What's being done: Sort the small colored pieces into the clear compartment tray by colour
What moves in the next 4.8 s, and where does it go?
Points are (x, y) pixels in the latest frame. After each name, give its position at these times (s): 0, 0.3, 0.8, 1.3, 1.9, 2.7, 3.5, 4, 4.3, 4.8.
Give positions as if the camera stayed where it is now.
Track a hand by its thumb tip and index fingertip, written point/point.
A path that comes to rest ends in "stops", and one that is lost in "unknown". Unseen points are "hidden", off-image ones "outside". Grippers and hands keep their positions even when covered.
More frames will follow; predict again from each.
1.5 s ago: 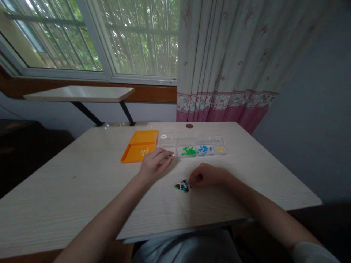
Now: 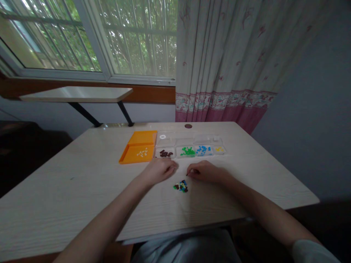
small brown piece: (187, 175) (185, 171) (180, 165) (175, 157) (159, 149) hidden hidden hidden hidden hidden
small blue piece: hidden hidden hidden (187, 184) (189, 177) (185, 167) (188, 160) (189, 159) (197, 151) (203, 148)
left hand: (174, 167)/(175, 168) (182, 173)/(182, 173) (176, 166)/(178, 165) (171, 160)/(172, 158) (158, 151)/(156, 151) (182, 169)/(183, 166) (185, 173)/(183, 171) (185, 177)/(183, 177) (181, 172)/(181, 175) (176, 169)/(178, 171)
right hand: (191, 175)/(188, 174) (188, 172)/(186, 170) (189, 178)/(186, 177) (190, 185)/(183, 182) (193, 179)/(189, 176) (185, 166)/(188, 170) (190, 164)/(190, 160) (191, 162)/(191, 159) (199, 153)/(198, 150) (205, 148)/(204, 147)

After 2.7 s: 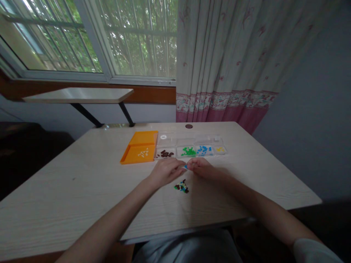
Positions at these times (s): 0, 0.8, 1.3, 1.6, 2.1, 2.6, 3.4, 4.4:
small blue piece: (186, 167) (189, 160) (190, 159) (198, 151) (204, 148) hidden hidden hidden
left hand: (183, 170)/(184, 166) (185, 174)/(184, 171) (186, 177)/(184, 177) (182, 173)/(182, 175) (177, 169)/(179, 171) (181, 171)/(182, 172) (183, 169)/(184, 170) (166, 153)/(166, 153)
right hand: (186, 166)/(189, 171) (191, 164)/(191, 161) (192, 162)/(191, 159) (199, 153)/(199, 151) (206, 149)/(204, 147) (187, 172)/(186, 171) (188, 171)/(186, 171) (190, 179)/(187, 180)

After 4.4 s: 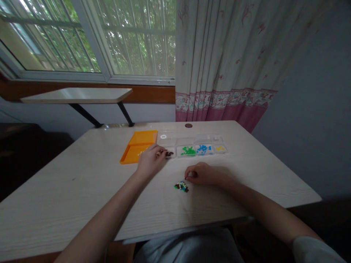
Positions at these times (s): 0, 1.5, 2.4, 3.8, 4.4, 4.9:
small brown piece: (185, 179) (185, 167) (173, 155) hidden hidden hidden
small brown piece: hidden hidden hidden (188, 177) (184, 170) (174, 155)
left hand: (165, 153)/(165, 153) (181, 167)/(183, 167) (172, 158)/(174, 156) (176, 168)/(177, 170) (183, 174)/(183, 172) (172, 160)/(173, 157)
right hand: (190, 178)/(187, 179) (187, 171)/(188, 169) (189, 191)/(186, 187) (192, 176)/(187, 176) (187, 171)/(186, 171) (190, 190)/(188, 184)

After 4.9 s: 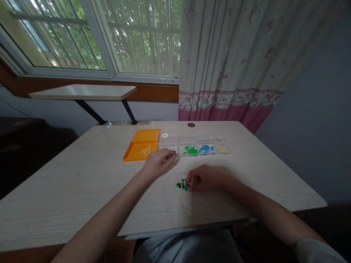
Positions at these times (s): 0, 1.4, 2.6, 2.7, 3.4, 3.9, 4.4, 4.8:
small brown piece: hidden (187, 173) (179, 157) (179, 156) (162, 149) hidden hidden hidden
small brown piece: hidden hidden hidden hidden (187, 178) (186, 177) (185, 169) (185, 169)
left hand: (175, 158)/(175, 156) (170, 156)/(172, 155) (175, 158)/(177, 157) (176, 158)/(177, 157) (160, 150)/(160, 150) (170, 156)/(171, 156) (181, 170)/(184, 169) (183, 170)/(184, 170)
right hand: (192, 190)/(190, 183) (190, 174)/(189, 175) (190, 183)/(186, 179) (190, 183)/(186, 179) (191, 180)/(188, 178) (191, 179)/(189, 177) (189, 170)/(187, 170) (189, 168)/(188, 169)

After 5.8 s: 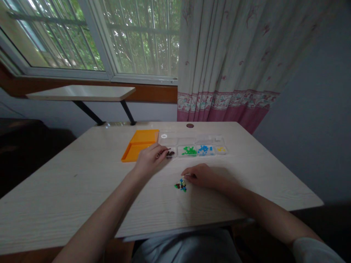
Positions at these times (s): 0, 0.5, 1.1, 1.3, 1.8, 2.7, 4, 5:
small white piece: (182, 176) (182, 173) (182, 174) (184, 168) (185, 166) (177, 156) hidden hidden
small white piece: hidden hidden hidden hidden hidden (184, 183) (186, 171) (183, 162)
left hand: (166, 152)/(167, 150) (166, 156)/(168, 155) (174, 165)/(177, 166) (178, 167)/(180, 167) (184, 169)/(183, 167) (175, 160)/(176, 157) (151, 151)/(152, 151) (181, 164)/(181, 163)
right hand: (187, 177)/(183, 175) (189, 176)/(182, 172) (186, 175)/(183, 173) (186, 169)/(185, 169) (185, 167)/(187, 168) (184, 182)/(185, 181) (188, 171)/(187, 173) (188, 167)/(186, 166)

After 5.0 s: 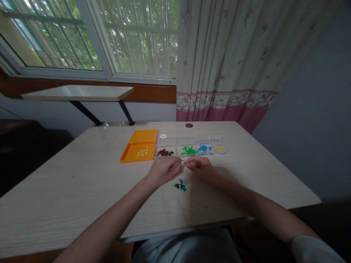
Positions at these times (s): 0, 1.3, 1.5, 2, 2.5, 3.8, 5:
small white piece: (183, 162) (141, 153) (142, 153) hidden hidden hidden hidden
small white piece: hidden (184, 178) (184, 178) (186, 166) (185, 168) (135, 148) hidden
small green piece: hidden hidden hidden hidden hidden (184, 183) (184, 170)
left hand: (180, 164)/(181, 163) (141, 156)/(138, 156) (140, 155)/(139, 155) (178, 166)/(180, 165) (183, 170)/(184, 169) (137, 148)/(132, 149) (181, 172)/(182, 170)
right hand: (187, 166)/(186, 166) (187, 179)/(185, 178) (187, 178)/(185, 178) (186, 167)/(187, 170) (185, 167)/(186, 171) (189, 183)/(184, 181) (185, 169)/(186, 171)

